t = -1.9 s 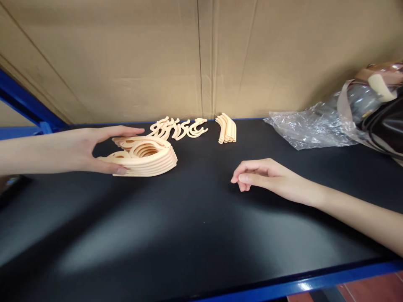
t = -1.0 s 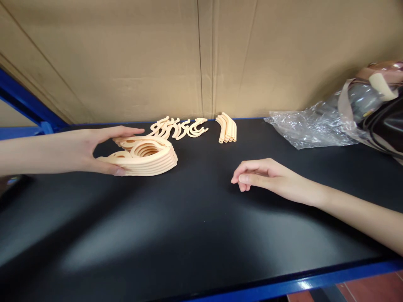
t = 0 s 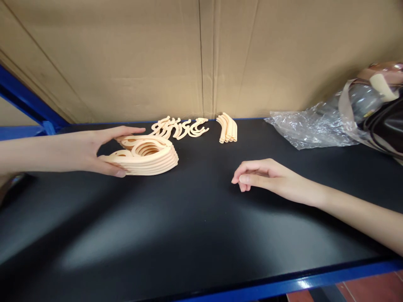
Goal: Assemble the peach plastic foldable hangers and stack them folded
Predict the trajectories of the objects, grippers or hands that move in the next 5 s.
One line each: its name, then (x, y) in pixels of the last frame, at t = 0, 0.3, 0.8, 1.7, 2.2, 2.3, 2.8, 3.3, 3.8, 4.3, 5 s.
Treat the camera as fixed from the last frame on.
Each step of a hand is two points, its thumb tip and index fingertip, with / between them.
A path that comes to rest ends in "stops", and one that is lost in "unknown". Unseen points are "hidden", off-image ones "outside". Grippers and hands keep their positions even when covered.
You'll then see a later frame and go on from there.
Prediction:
peach notched hanger end piece: hidden hidden hidden hidden hidden hidden hidden hidden hidden (162, 130) (196, 112)
left hand: (128, 165)/(140, 130) (128, 165)/(140, 130) (135, 166)/(144, 128) (135, 163)/(138, 129) (160, 145)/(159, 117) (182, 166)/(190, 151) (204, 204)/(218, 194) stops
right hand: (238, 180)/(233, 187) (237, 180)/(233, 187) (237, 180)/(233, 186) (237, 180)/(234, 187) (238, 180)/(234, 187) (240, 182)/(234, 187) (216, 159)/(218, 161) (174, 125)/(182, 121) (167, 123)/(153, 123) (165, 123)/(163, 128) (198, 104)/(199, 107)

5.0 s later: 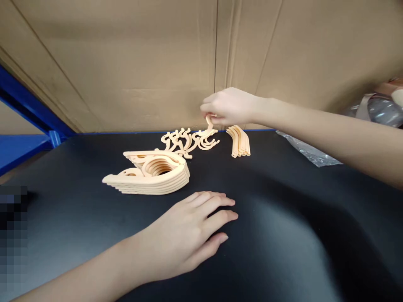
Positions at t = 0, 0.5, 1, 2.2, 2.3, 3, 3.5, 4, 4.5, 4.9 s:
peach notched hanger end piece: (210, 124) (238, 215) (234, 211) (232, 212) (232, 212) (228, 206) (232, 208) (225, 205) stops
peach notched hanger end piece: (183, 153) (183, 153) (183, 153) (183, 156) (184, 156) (210, 148) (239, 199) (228, 197) (226, 196) (222, 196)
left hand: (224, 235)/(238, 221) (222, 231)/(228, 236) (222, 224)/(225, 230) (220, 224)/(222, 230) (220, 224)/(223, 230) (216, 212)/(216, 217) (221, 213)/(227, 197) (220, 210)/(221, 209) (220, 212)/(218, 210) (220, 213)/(218, 212)
right hand: (213, 116)/(212, 119) (248, 189)/(252, 198) (217, 169)/(204, 171) (188, 159)/(191, 160) (187, 161)/(190, 161) (228, 150)/(230, 153) (267, 203)/(264, 202) (249, 197)/(247, 194) (209, 148)/(213, 145) (203, 145)/(209, 144)

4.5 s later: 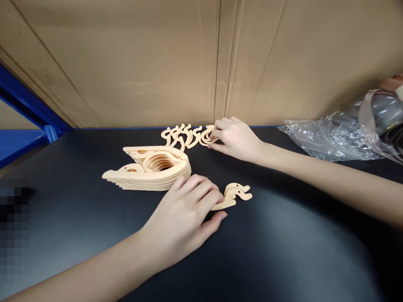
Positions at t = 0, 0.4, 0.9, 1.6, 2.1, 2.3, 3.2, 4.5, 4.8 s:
peach notched hanger end piece: (228, 201) (228, 204) (228, 203) (228, 206) (223, 178) (231, 189) (231, 192) (232, 200) (232, 200)
peach notched hanger end piece: (229, 191) (226, 192) (228, 192) (225, 195) (215, 181) (217, 183) (215, 181) (219, 192) (219, 192)
peach plastic hanger hook: hidden (209, 140) (221, 137) (233, 140) (244, 186) (242, 189) (244, 190) (244, 190) (248, 197)
peach curved hanger arm: hidden hidden hidden hidden hidden hidden (248, 135) (264, 126) (260, 167)
peach curved hanger arm: hidden hidden hidden hidden hidden hidden (252, 134) (266, 122) (261, 163)
left hand: (222, 208)/(221, 206) (223, 209)/(220, 208) (224, 210)/(220, 207) (220, 212)/(215, 211) (227, 193)/(215, 199) (232, 198)/(215, 211) (229, 200)/(219, 216) (245, 218)/(243, 192) (250, 226)/(248, 204)
right hand: (211, 144)/(214, 141) (204, 141)/(210, 140) (219, 138)/(220, 142) (242, 146)/(242, 149) (258, 194)/(258, 199) (251, 192)/(251, 190) (243, 132)/(250, 130) (262, 129)/(266, 113) (269, 172)/(272, 161)

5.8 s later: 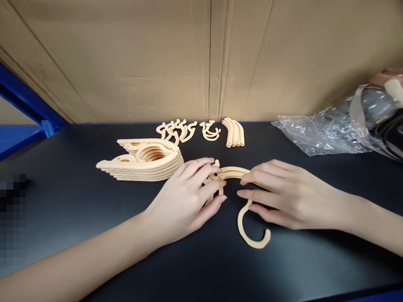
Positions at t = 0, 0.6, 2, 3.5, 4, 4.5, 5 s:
peach plastic hanger hook: (249, 228) (244, 180) (252, 153) (243, 176) stops
peach curved hanger arm: (242, 175) (246, 175) (200, 255) (222, 232) (196, 212) (203, 205) (195, 206)
left hand: (221, 195)/(225, 186) (222, 192)/(223, 186) (226, 208)/(233, 214) (231, 226)/(230, 230) (222, 215)/(235, 206) (233, 210)/(210, 210) (234, 221)/(223, 205)
right hand: (252, 202)/(244, 196) (260, 182)/(262, 184) (254, 173)/(252, 177) (244, 199)/(239, 193) (247, 197)/(242, 189) (247, 187)/(241, 183) (247, 196)/(243, 195)

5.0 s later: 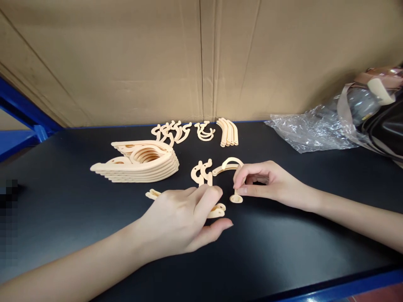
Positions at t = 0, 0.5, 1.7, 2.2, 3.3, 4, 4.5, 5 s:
peach plastic hanger hook: (235, 174) (236, 173) (239, 172) (240, 173) (242, 167) (228, 157) (195, 151) (196, 153)
peach curved hanger arm: (188, 204) (191, 203) (201, 193) (201, 191) (197, 190) (183, 191) (205, 191) (206, 191)
left hand: (225, 216)/(216, 202) (215, 209)/(221, 204) (224, 203)/(227, 196) (222, 203)/(224, 196) (221, 199)/(222, 187) (212, 195)/(220, 179) (206, 189)/(203, 181) (216, 183)/(207, 171)
right hand: (238, 193)/(235, 192) (238, 193)/(236, 192) (240, 188)/(238, 187) (241, 189)/(235, 188) (237, 186)/(235, 187) (240, 192)/(224, 178) (237, 173)/(231, 165) (245, 163)/(241, 168)

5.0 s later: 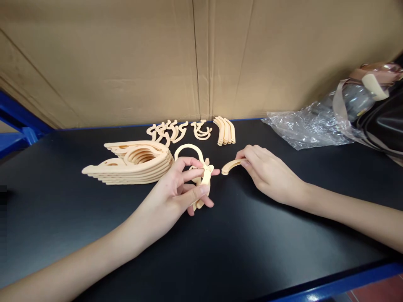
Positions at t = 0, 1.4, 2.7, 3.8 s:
peach plastic hanger hook: (192, 154) (205, 154) (213, 167) (213, 160)
peach curved hanger arm: (203, 191) (191, 208) (183, 227) (188, 212)
peach curved hanger arm: (243, 163) (235, 189) (234, 197) (234, 197)
left hand: (214, 183)/(204, 171) (215, 174)/(207, 204) (224, 194)/(224, 193) (217, 189)/(226, 187)
right hand: (242, 162)/(239, 167) (237, 196)/(222, 183) (236, 199)/(234, 192) (233, 202)/(231, 192)

